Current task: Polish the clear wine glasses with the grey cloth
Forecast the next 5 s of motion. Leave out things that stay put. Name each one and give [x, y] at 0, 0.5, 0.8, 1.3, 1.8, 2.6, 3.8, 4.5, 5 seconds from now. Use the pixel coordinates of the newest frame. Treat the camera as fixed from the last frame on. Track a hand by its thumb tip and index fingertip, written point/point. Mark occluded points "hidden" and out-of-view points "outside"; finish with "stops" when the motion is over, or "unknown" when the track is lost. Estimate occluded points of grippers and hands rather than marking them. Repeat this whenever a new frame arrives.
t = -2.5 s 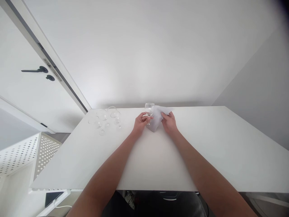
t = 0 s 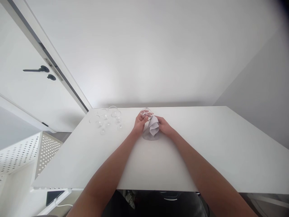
grey cloth: [152, 127] [152, 127] [154, 128] [152, 125] [156, 122] [160, 116] [159, 118] [159, 120] [157, 121]
left hand: [148, 116]/[148, 113] [148, 116]/[147, 112] [149, 116]/[147, 112] [149, 117]/[148, 111] [151, 118]/[149, 111] [154, 122]/[150, 112] stops
right hand: [153, 125]/[151, 123] [154, 125]/[153, 123] [154, 124]/[153, 123] [154, 124]/[153, 120] [160, 117]/[161, 117] [158, 118]/[162, 114] [159, 115]/[160, 113] [158, 117]/[158, 114] [156, 119]/[156, 116]

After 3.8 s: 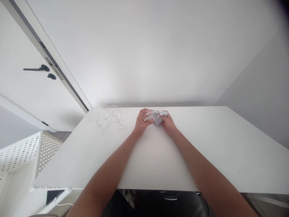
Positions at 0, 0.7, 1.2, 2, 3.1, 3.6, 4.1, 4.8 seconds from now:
grey cloth: [159, 118] [159, 119] [157, 121] [152, 128] [159, 129] [163, 134] [127, 140] [152, 124]
clear wine glass: [149, 116] [149, 117] [149, 117] [146, 115] [174, 113] [179, 113] stops
clear wine glass: [117, 118] [117, 118] [117, 118] [117, 118] [117, 118] [117, 118] [117, 118] [148, 110]
left hand: [154, 121]/[149, 111] [154, 121]/[150, 111] [153, 121]/[149, 110] [150, 117]/[144, 107] [149, 115]/[150, 116] [150, 116]/[143, 124] unknown
right hand: [159, 115]/[160, 112] [158, 117]/[158, 114] [156, 118]/[156, 116] [155, 129]/[146, 124] [160, 129]/[162, 124] [161, 125]/[162, 125] [125, 128]/[117, 117] [154, 112]/[155, 115]

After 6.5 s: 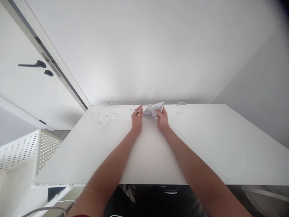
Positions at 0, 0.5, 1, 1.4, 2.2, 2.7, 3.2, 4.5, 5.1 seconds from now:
grey cloth: [154, 110] [152, 111] [152, 112] [153, 113] [153, 112] [154, 112] [158, 112] [157, 112] [160, 107]
clear wine glass: [144, 110] [146, 110] [146, 110] [146, 111] [147, 110] [147, 110] [152, 114] [152, 117] [146, 110]
left hand: [143, 109]/[146, 111] [144, 109]/[146, 107] [146, 110]/[146, 107] [147, 110]/[147, 106] [145, 110]/[144, 107] [145, 110]/[145, 108] [148, 110]/[156, 117] [152, 114]/[159, 121] [146, 110]/[150, 109]
right hand: [156, 110]/[156, 108] [152, 113]/[153, 104] [154, 110]/[153, 104] [157, 108]/[154, 105] [156, 109]/[154, 106] [155, 109]/[155, 106] [162, 107]/[161, 106] [161, 106]/[157, 108] [171, 104]/[167, 106]

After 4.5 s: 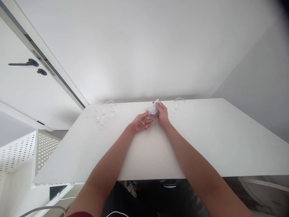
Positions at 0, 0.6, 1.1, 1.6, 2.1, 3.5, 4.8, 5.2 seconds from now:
grey cloth: [154, 108] [157, 103] [154, 107] [150, 109] [149, 106] [151, 108] [149, 110] [152, 110]
clear wine glass: [149, 114] [143, 107] [144, 107] [142, 107] [145, 108] [146, 108] stops
left hand: [149, 111]/[156, 118] [143, 107]/[148, 106] [144, 107]/[148, 105] [142, 106]/[146, 103] [148, 109]/[151, 105] [151, 119]/[147, 120] [151, 114]/[150, 118] [143, 110]/[144, 112]
right hand: [158, 103]/[155, 105] [168, 100]/[165, 102] [163, 101]/[159, 103] [153, 105]/[152, 105] [154, 104]/[149, 107] [153, 107]/[156, 103] [151, 107]/[151, 107] [151, 106]/[153, 106]

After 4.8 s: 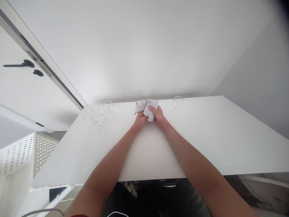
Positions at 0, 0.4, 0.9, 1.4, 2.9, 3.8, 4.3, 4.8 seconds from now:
grey cloth: [148, 109] [150, 110] [144, 113] [145, 117] [143, 117] [150, 110] [150, 110] [148, 110]
clear wine glass: [146, 109] [146, 109] [144, 108] [143, 108] [139, 108] stops
left hand: [150, 114]/[149, 117] [142, 110]/[143, 111] [135, 108]/[135, 112] [140, 105]/[145, 104] [136, 104]/[141, 104] [144, 108]/[136, 103] [145, 109]/[136, 103] [142, 107]/[138, 103]
right hand: [149, 106]/[149, 106] [150, 105]/[151, 105] [144, 110]/[143, 110] [145, 109]/[141, 112] [144, 108]/[142, 112] [148, 109]/[150, 107] [148, 109]/[150, 107] [145, 108]/[145, 106]

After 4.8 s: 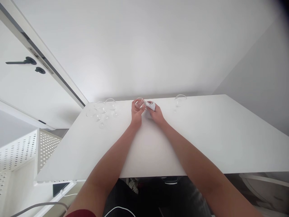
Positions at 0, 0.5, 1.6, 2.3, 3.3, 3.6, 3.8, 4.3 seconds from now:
grey cloth: [150, 108] [147, 117] [148, 112] [150, 112] [145, 119] [143, 121] [144, 121] [164, 140]
clear wine glass: [140, 105] [138, 105] [135, 105] [134, 104] [136, 105] [139, 107] [140, 106] [164, 120]
left hand: [144, 105]/[140, 101] [138, 103]/[140, 101] [131, 102]/[135, 100] [136, 102]/[132, 98] [140, 103]/[135, 99] [144, 105]/[138, 99] [145, 105]/[140, 99] [135, 103]/[141, 101]
right hand: [147, 106]/[147, 105] [144, 109]/[145, 112] [150, 104]/[151, 107] [146, 109]/[149, 106] [147, 121]/[140, 114] [146, 124]/[139, 117] [146, 124]/[140, 119] [170, 143]/[160, 129]

